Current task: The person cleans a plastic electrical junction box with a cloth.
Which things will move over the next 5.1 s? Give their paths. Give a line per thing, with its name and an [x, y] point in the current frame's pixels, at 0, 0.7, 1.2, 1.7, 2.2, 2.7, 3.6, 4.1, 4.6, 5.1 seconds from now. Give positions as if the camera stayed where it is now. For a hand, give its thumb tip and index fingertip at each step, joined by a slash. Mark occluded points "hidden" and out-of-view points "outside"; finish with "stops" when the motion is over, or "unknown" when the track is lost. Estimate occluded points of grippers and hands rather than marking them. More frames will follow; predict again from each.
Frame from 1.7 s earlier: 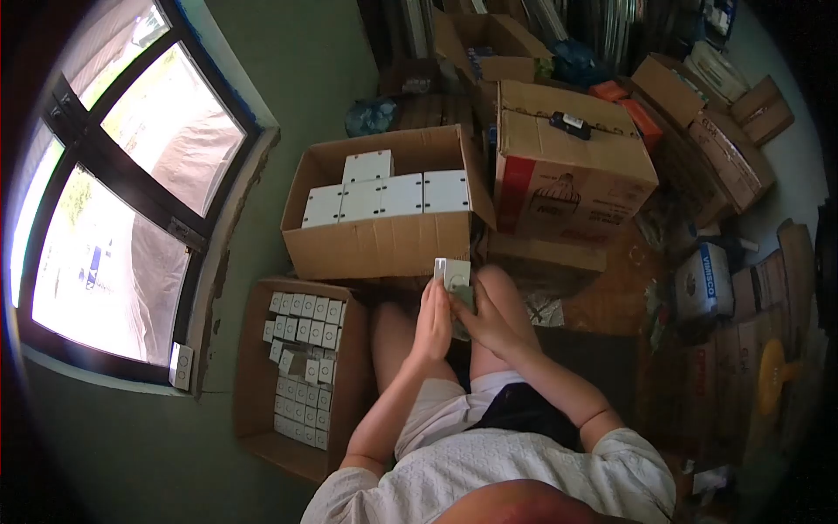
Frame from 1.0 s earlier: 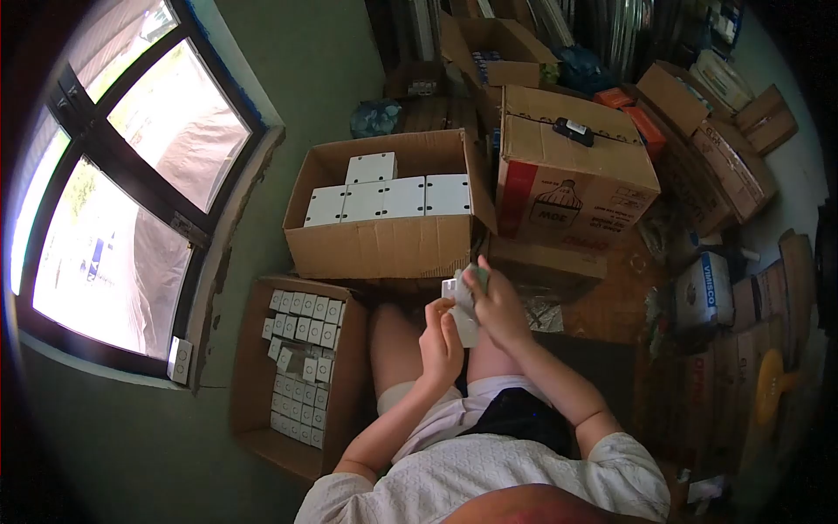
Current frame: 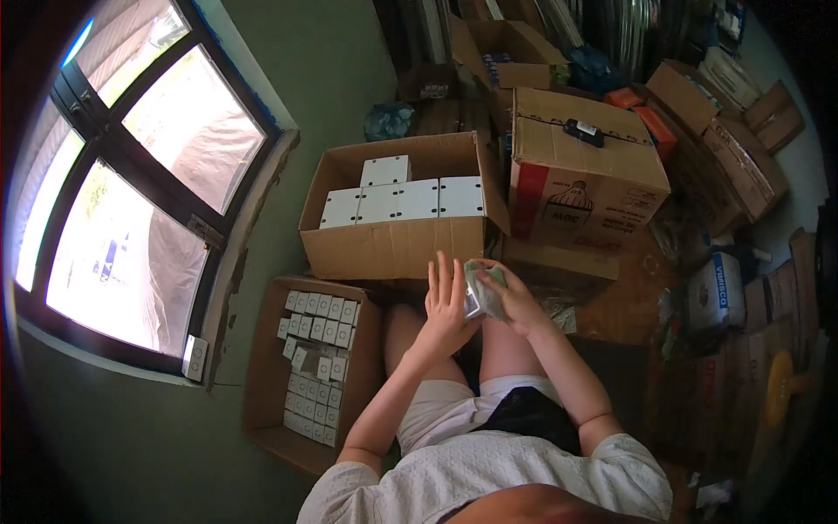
white plastic junction box: [475, 299] [478, 303] [475, 300] [479, 292] [482, 296] [483, 287] [486, 288] [484, 279] [484, 299] [477, 322]
gray-green cleaning cloth: [488, 288] [491, 299] [504, 305] [498, 304] [500, 308] [482, 322] [484, 323] [491, 314] [500, 323] [501, 324]
left hand: [481, 318]/[459, 261] [472, 328]/[466, 261] [455, 326]/[450, 274] [457, 322]/[464, 288] [460, 328]/[469, 293] [461, 320]/[469, 285] [460, 317]/[471, 287] [468, 322]/[465, 293] [471, 339]/[464, 314] [472, 348]/[465, 309]
right hand: [485, 267]/[474, 266] [484, 278]/[478, 285] [496, 299]/[496, 267] [487, 288]/[489, 281] [495, 286]/[488, 278] [478, 301]/[470, 295] [475, 307]/[472, 292] [482, 298]/[486, 284] [495, 310]/[494, 275] [492, 318]/[489, 292]

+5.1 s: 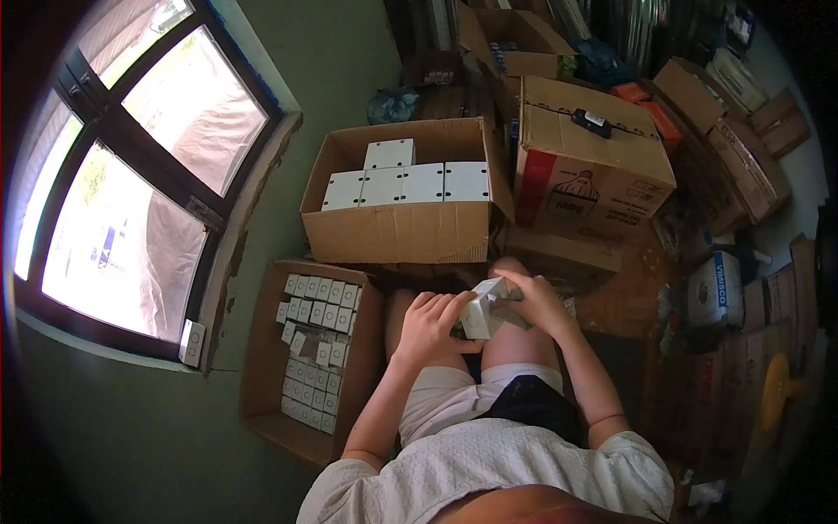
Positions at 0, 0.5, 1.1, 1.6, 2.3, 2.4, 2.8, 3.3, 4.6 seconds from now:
white plastic junction box: [483, 308] [472, 306] [484, 310] [475, 315] [462, 299] [467, 300] [465, 302] [472, 301] [193, 307]
gray-green cleaning cloth: [507, 310] [500, 316] [512, 298] [495, 307] [489, 307] [492, 307] [491, 313] [490, 290] [484, 327]
left hand: [477, 334]/[472, 294] [468, 329]/[457, 285] [472, 315]/[465, 285] [452, 284]/[472, 287] [441, 266]/[462, 259] [445, 268]/[466, 262] [448, 269]/[466, 263] [459, 296]/[462, 279] [208, 313]/[184, 305]
right hand: [497, 304]/[495, 278] [486, 308]/[484, 285] [498, 293]/[495, 288] [493, 292]/[480, 274] [470, 308]/[473, 302] [474, 304]/[475, 301] [473, 308]/[471, 299] [483, 281]/[488, 273] [485, 303]/[480, 312]

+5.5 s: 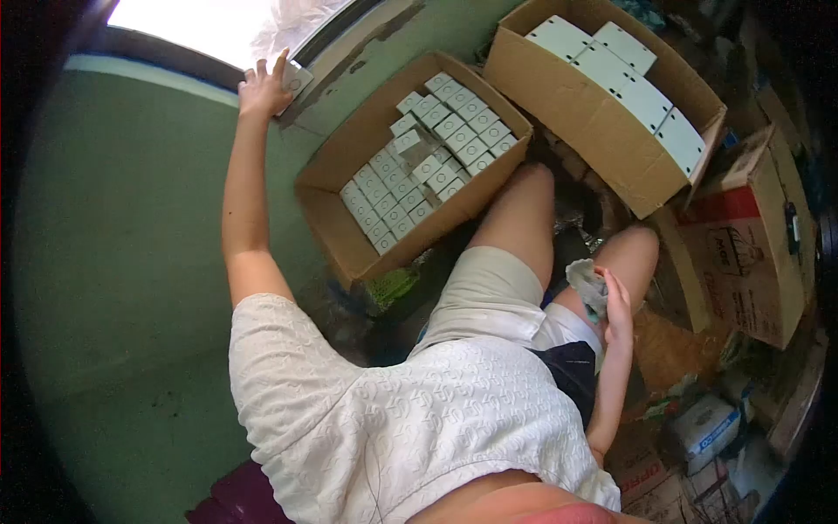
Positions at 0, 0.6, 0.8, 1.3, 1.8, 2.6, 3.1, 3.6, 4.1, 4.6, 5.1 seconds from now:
white plastic junction box: hidden hidden hidden hidden [564, 179] [702, 255] [787, 260] [749, 218] [720, 204] [719, 195] [724, 202]
gray-green cleaning cloth: [587, 286] [574, 273] [576, 276] [577, 278] [634, 285] [724, 339] [797, 283] [748, 225] [745, 204] [741, 221] [746, 250]
left hand: [285, 89]/[287, 47] [359, 88]/[355, 73] [406, 152]/[404, 136] [412, 155]/[402, 143] [540, 203]/[536, 170] [667, 281]/[705, 218] [772, 270]/[794, 242] [736, 223]/[746, 196] [713, 197]/[720, 182] [708, 192]/[720, 175] [716, 204]/[725, 185]
right hand: [608, 271]/[594, 270] [589, 273]/[592, 260] [585, 279]/[583, 270] [583, 295]/[590, 261] [647, 283]/[639, 280] [715, 338]/[731, 319] [777, 279]/[796, 277] [739, 239]/[755, 229] [727, 214]/[748, 202] [711, 227]/[731, 215] [744, 250]/[753, 243]

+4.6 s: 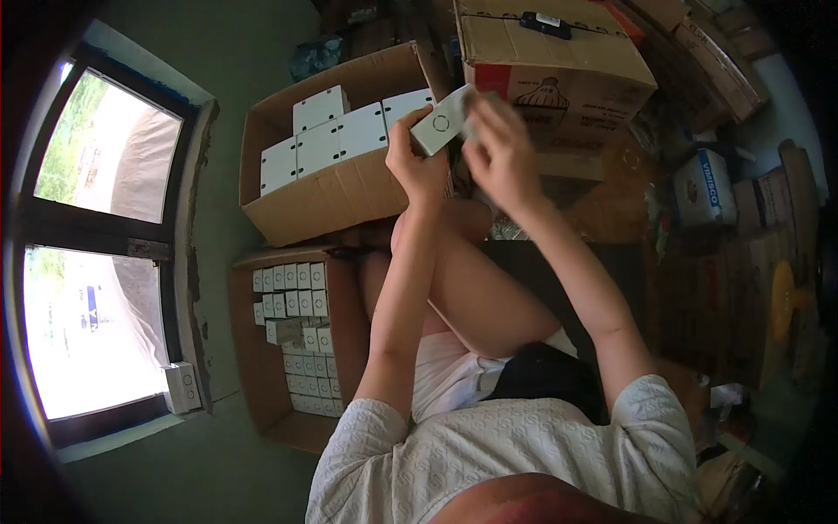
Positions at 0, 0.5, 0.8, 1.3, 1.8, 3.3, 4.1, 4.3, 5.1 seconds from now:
white plastic junction box: [445, 121] [453, 119] [494, 141] [486, 135] [474, 131] [481, 126] [505, 120] [496, 121] [494, 127]
gray-green cleaning cloth: [473, 111] [508, 115] [513, 105] [510, 118] [470, 133] [483, 127] [523, 96] [491, 128] [505, 119]
left hand: [438, 132]/[425, 111] [450, 130]/[438, 110] [490, 163]/[484, 126] [492, 156]/[473, 118] [475, 151]/[455, 116] [489, 152]/[462, 117] [506, 156]/[478, 121] [500, 158]/[479, 127] [492, 156]/[469, 121]
right hand: [461, 153]/[459, 123] [504, 120]/[506, 101] [513, 118]/[514, 93] [511, 136]/[501, 105] [486, 154]/[479, 120] [510, 131]/[492, 112] [528, 107]/[529, 77] [515, 134]/[500, 116] [528, 139]/[505, 106]

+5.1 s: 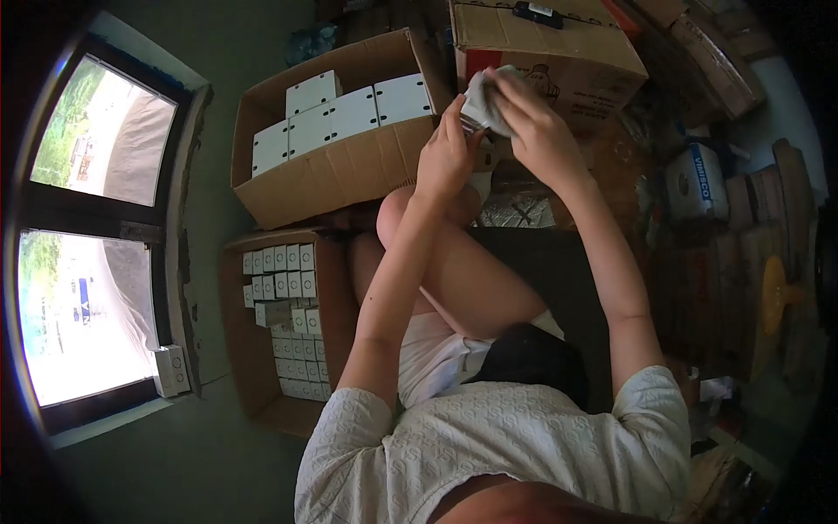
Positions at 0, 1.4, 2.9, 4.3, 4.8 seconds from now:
white plastic junction box: [482, 107] [451, 120] [449, 108] [426, 110] [439, 119]
gray-green cleaning cloth: [491, 98] [457, 91] [478, 127] [457, 123] [436, 79]
left hand: [480, 136]/[457, 102] [420, 96]/[459, 92] [416, 90]/[460, 88] [390, 97]/[428, 86] [401, 99]/[443, 92]
right hand: [514, 118]/[492, 85] [463, 116]/[462, 91] [479, 143]/[459, 121] [480, 145]/[459, 124] [464, 103]/[439, 79]

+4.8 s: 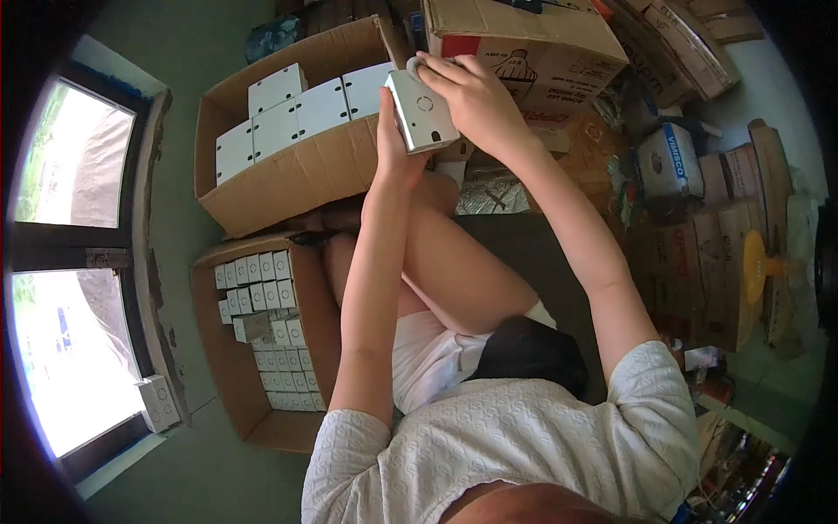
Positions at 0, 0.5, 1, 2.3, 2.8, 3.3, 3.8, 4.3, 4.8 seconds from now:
white plastic junction box: [420, 110] [420, 109] [425, 108] [470, 93] [460, 97] [463, 104] [479, 136] [477, 129] [484, 128]
gray-green cleaning cloth: [418, 67] [431, 102] [450, 119] [518, 106] [474, 135] [465, 129] [472, 163] [494, 163] [494, 151]
left hand: [379, 90]/[423, 81] [381, 92]/[421, 87] [387, 89]/[428, 85] [439, 88]/[443, 70] [452, 106]/[452, 86] [455, 108]/[456, 92] [453, 112]/[470, 119] [443, 106]/[467, 108] [446, 102]/[472, 104]
right hand: [448, 92]/[421, 67] [457, 131]/[432, 108] [458, 145]/[431, 120] [501, 114]/[505, 98] [480, 147]/[475, 144] [485, 136]/[479, 121] [469, 170]/[476, 162] [466, 140]/[460, 135] [476, 127]/[477, 121]

